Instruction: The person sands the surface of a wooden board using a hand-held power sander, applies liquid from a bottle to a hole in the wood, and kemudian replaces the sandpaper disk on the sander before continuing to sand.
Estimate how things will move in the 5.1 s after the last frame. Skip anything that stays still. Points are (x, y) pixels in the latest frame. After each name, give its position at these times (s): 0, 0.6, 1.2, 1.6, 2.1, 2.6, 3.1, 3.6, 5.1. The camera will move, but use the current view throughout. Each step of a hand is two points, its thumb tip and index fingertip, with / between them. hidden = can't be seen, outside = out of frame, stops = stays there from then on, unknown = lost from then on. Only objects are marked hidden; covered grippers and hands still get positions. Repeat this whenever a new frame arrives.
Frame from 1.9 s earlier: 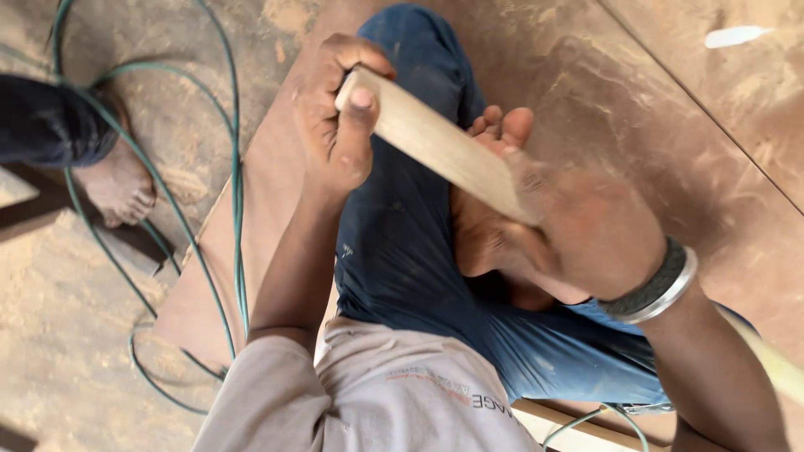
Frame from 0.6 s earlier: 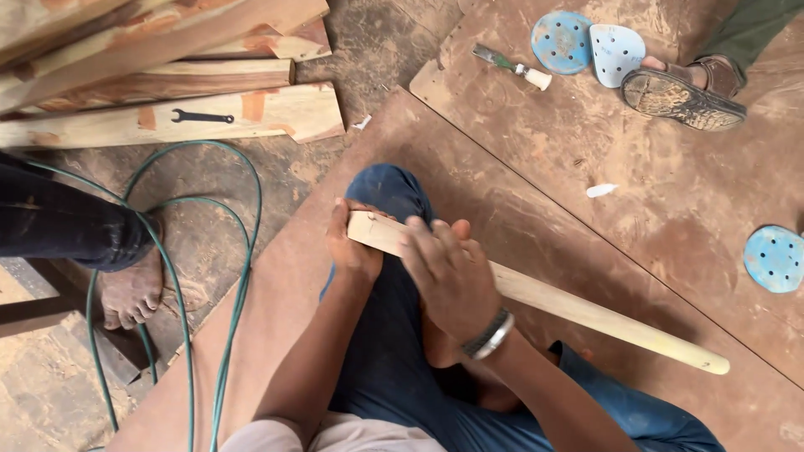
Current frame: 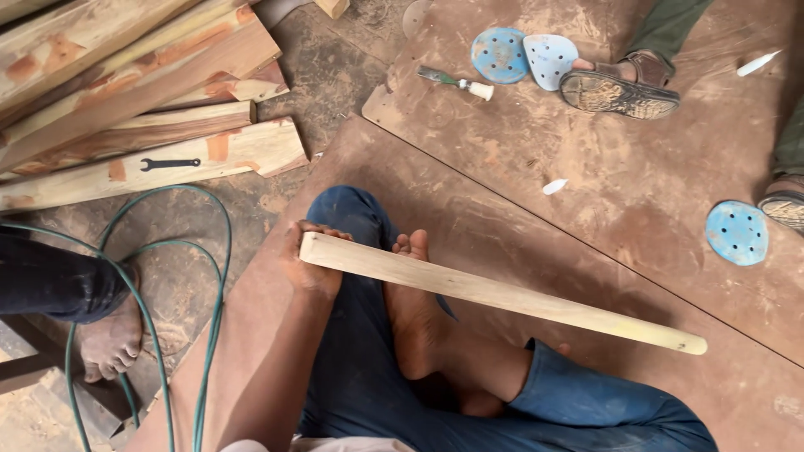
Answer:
smooth tapered wooden board with dark grain: (496, 293) (484, 284) (474, 230) (481, 236) (450, 243) (498, 251) (469, 270) (475, 248) (452, 257)
yellow and black power sander: hidden hidden (590, 317) (362, 178) (379, 165) (349, 167) (371, 193) (415, 176) (388, 173)
left hand: (290, 223)/(313, 231) (292, 214)/(309, 221) (287, 188)/(331, 190) (296, 189)/(334, 194) (305, 197)/(337, 201) (360, 190)/(351, 181) (313, 187)/(341, 186) (315, 174)/(345, 188) (309, 187)/(338, 194)
right hand: (419, 250)/(385, 252) (444, 253)/(389, 236) (407, 274)/(404, 247) (348, 203)/(326, 183) (366, 176)/(345, 135) (346, 203)/(318, 156) (379, 207)/(361, 161) (407, 192)/(400, 141) (370, 183)/(359, 144)

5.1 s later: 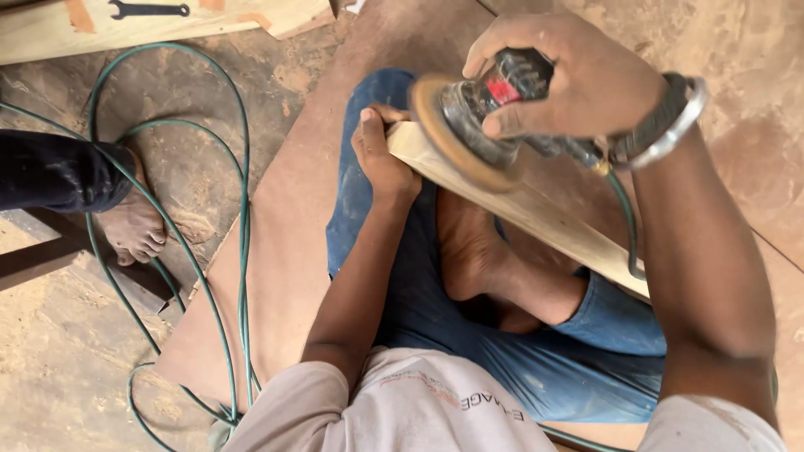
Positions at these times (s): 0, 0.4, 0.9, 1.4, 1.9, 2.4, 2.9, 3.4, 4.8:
smooth tapered wooden board with dark grain: (540, 216) (543, 215) (548, 214) (527, 199) (513, 202) (528, 204) (541, 211) (566, 229) (573, 188)
yellow and black power sander: (487, 113) (443, 117) (487, 120) (557, 63) (564, 128) (589, 142) stops
left hand: (363, 112)/(400, 122) (361, 108)/(392, 120) (368, 106)/(404, 118) (356, 108)/(391, 120) (354, 104)/(386, 117) (357, 104)/(389, 116) (362, 110)/(394, 117) (366, 112)/(401, 121) (427, 93)/(436, 40)
right hand: (479, 140)/(467, 79) (448, 156)/(435, 107) (479, 137)/(470, 76) (542, 94)/(573, 32) (563, 154)/(582, 104) (447, 190)/(480, 139) (419, 158)/(407, 123) (569, 248)/(605, 236) (636, 266)/(682, 248)

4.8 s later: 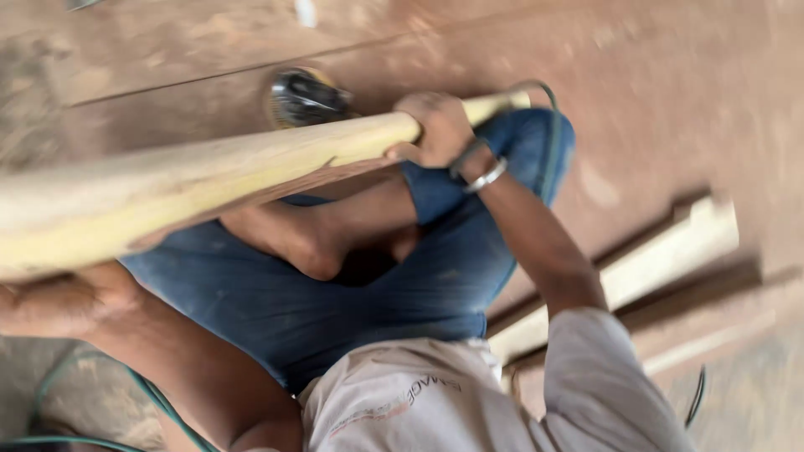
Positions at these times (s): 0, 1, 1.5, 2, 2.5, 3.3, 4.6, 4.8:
smooth tapered wooden board with dark grain: (251, 172) (302, 109) (352, 117) (295, 38) outside (330, 11) (653, 104) (648, 108)
left hand: (31, 252)/outside (299, 172)/(166, 44) (239, 154)/outside (217, 244)/outside (251, 312)/outside (437, 278)/(297, 154) (461, 297)/(469, 283) (457, 291)/(464, 282)
right hand: (384, 156)/(394, 112) (382, 196)/(364, 190) (391, 196)/(349, 228) (393, 173)/(337, 216) (407, 197)/(337, 234) (400, 321)/(388, 232) (579, 158)/(622, 157) (579, 174)/(625, 166)

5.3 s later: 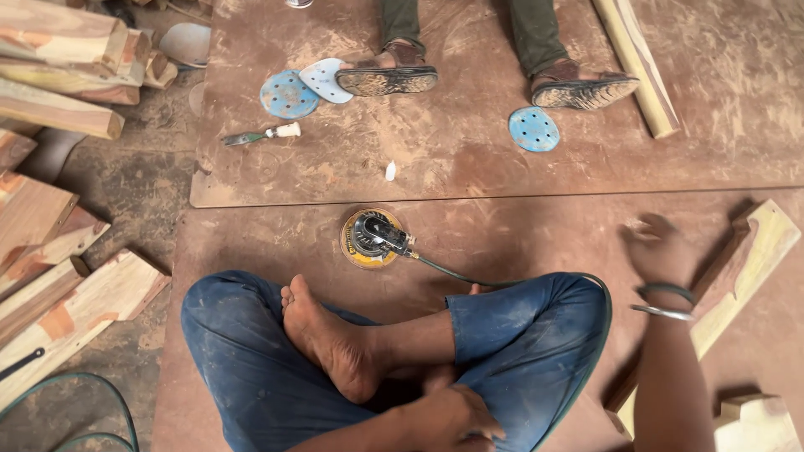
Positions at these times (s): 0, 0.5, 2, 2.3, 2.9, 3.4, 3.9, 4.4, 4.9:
left hand: (484, 448)/(494, 438) (322, 279)/(315, 260) (305, 265)/(304, 255) (304, 265)/(303, 255) (305, 266)/(304, 257) (310, 272)/(307, 260) (315, 263)/(312, 252) (301, 274)/(297, 256) (142, 326)/(133, 321)
right hand: (620, 232)/(641, 219) (467, 246)/(471, 230) (464, 245)/(469, 232) (462, 245)/(468, 233) (461, 244)/(467, 231) (461, 243)/(467, 230) (465, 244)/(472, 233) (468, 250)/(472, 238) (411, 258)/(415, 244)

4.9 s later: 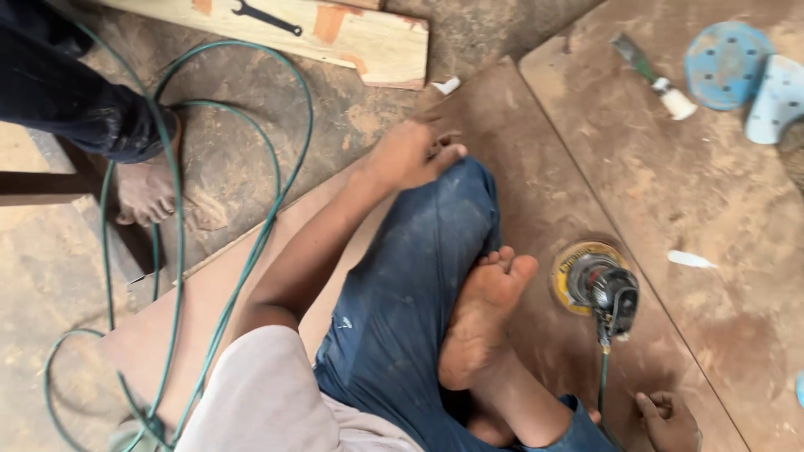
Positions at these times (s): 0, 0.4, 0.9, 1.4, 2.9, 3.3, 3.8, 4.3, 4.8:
yellow and black power sander: (598, 285) (598, 285) (598, 285) (598, 285) (598, 285) (598, 285) (598, 285) (598, 285) (593, 302)
tapered wooden board with orange patches: (270, 23) (270, 23) (282, 9) (447, 33) outside outside outside (671, 422) (700, 411)
left hand: (460, 152)/(456, 135) (406, 99)/(419, 33) (406, 85)/(443, 9) (449, 25)/outside (645, 294)/(644, 314) (599, 296)/(598, 293) (607, 387)/(599, 334) (635, 318)/(624, 274) (605, 288)/(629, 251)
right hand: (607, 351)/(621, 343) (530, 253)/(541, 244) (566, 281)/(574, 275) (676, 379)/(678, 372) outside outside outside outside outside

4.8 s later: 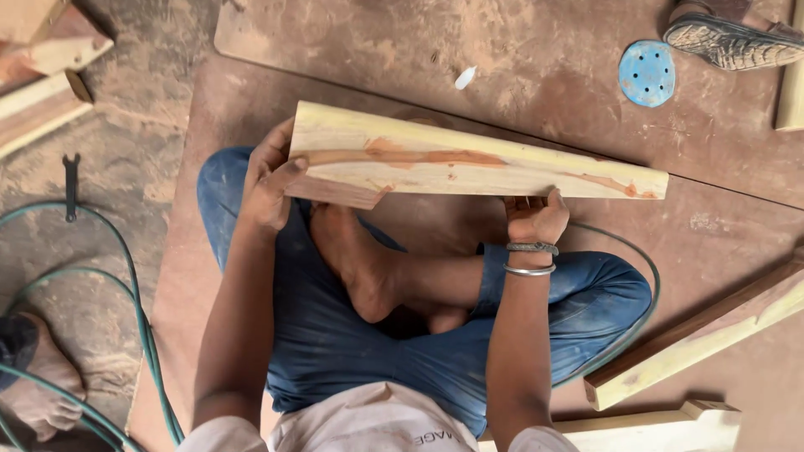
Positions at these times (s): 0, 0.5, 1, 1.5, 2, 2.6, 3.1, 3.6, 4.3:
yellow and black power sander: (408, 162) (413, 177) (418, 192) (410, 216) (410, 221) (448, 235) (519, 159) (488, 168) (508, 146)
tapered wooden board with orange patches: (465, 166) (455, 160) (446, 163) (448, 163) (462, 169) (470, 174) (426, 187) (449, 200) (456, 184)
left hand: (306, 163)/(307, 122) (295, 160)/(288, 118) (288, 159)/(278, 120) (290, 157)/(279, 122) (296, 161)/(285, 129) (302, 164)/(295, 130) (301, 215)/(277, 170) (305, 194)/(295, 180) (326, 191)/(322, 156)
right hand: (558, 190)/(543, 177) (501, 183)/(490, 183) (453, 225)/(446, 210) (435, 245)/(440, 195) (411, 247)/(398, 202) (449, 265)/(448, 209) (500, 188)/(527, 138) (479, 182)/(500, 123) (504, 160)/(521, 130)

